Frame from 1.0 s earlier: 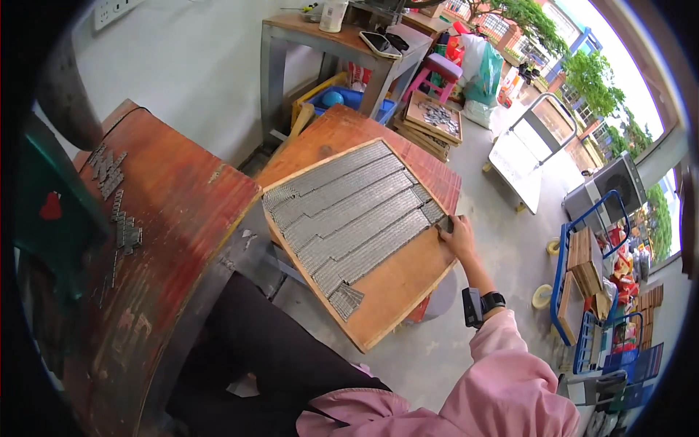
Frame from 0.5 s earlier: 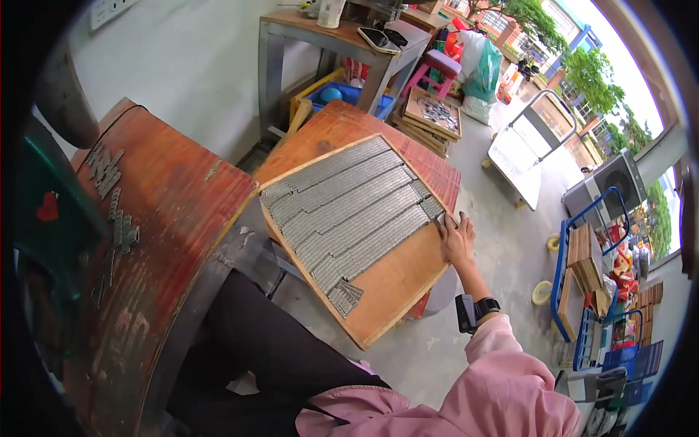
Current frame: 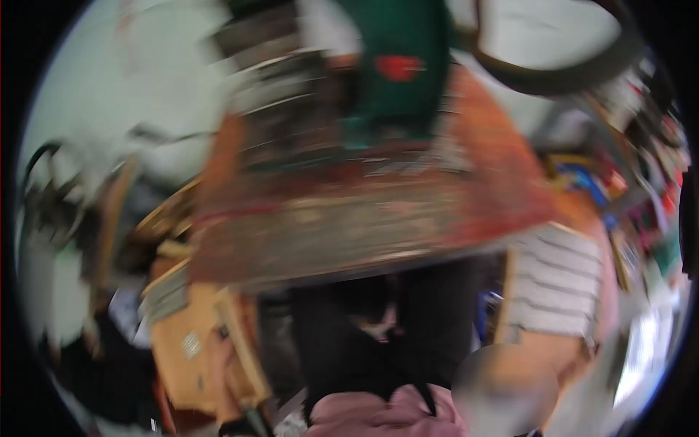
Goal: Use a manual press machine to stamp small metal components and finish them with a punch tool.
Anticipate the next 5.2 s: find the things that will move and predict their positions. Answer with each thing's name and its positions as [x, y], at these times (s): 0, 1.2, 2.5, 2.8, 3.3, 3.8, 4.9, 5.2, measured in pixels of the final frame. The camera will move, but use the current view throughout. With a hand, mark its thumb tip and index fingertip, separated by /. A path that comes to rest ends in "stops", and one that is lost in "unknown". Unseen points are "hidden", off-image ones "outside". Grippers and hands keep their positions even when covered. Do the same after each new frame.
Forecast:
stack of small ridged metal strips: hidden [188, 300] [230, 272] [348, 235] [341, 240] [336, 240] [305, 192] [284, 84]
left hand: [233, 334]/[227, 329] [197, 302]/[184, 302] [232, 292]/[221, 256] [335, 260]/[337, 219] [344, 260]/[339, 216] [333, 265]/[325, 204] [300, 222]/[261, 152] [277, 100]/[220, 59]
right hand: [582, 354]/[594, 345] [453, 297]/[449, 281] [395, 295]/[390, 281] [365, 254]/[356, 199] [393, 194]/[373, 179] [354, 257]/[347, 191] [326, 216]/[330, 131] [291, 99]/[334, 41]

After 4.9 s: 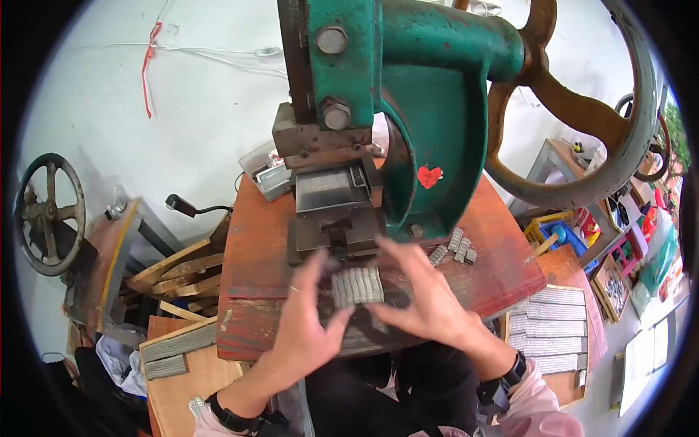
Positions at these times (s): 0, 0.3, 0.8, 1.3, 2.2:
stack of small ridged metal strips: [357, 286] [330, 181] [329, 177] [331, 172] [331, 172]
flat red bar: [265, 292] [265, 292] [281, 293] [302, 203] [311, 191]
left hand: [346, 309]/[317, 249] [320, 194]/[265, 140] [277, 293]/[266, 261] [286, 225]/[284, 202] [310, 197]/[290, 175]
right hand: [374, 306]/[381, 237] [337, 198]/[374, 142] [343, 178]/[367, 140] [408, 281]/[423, 240] [423, 292]/[426, 275]

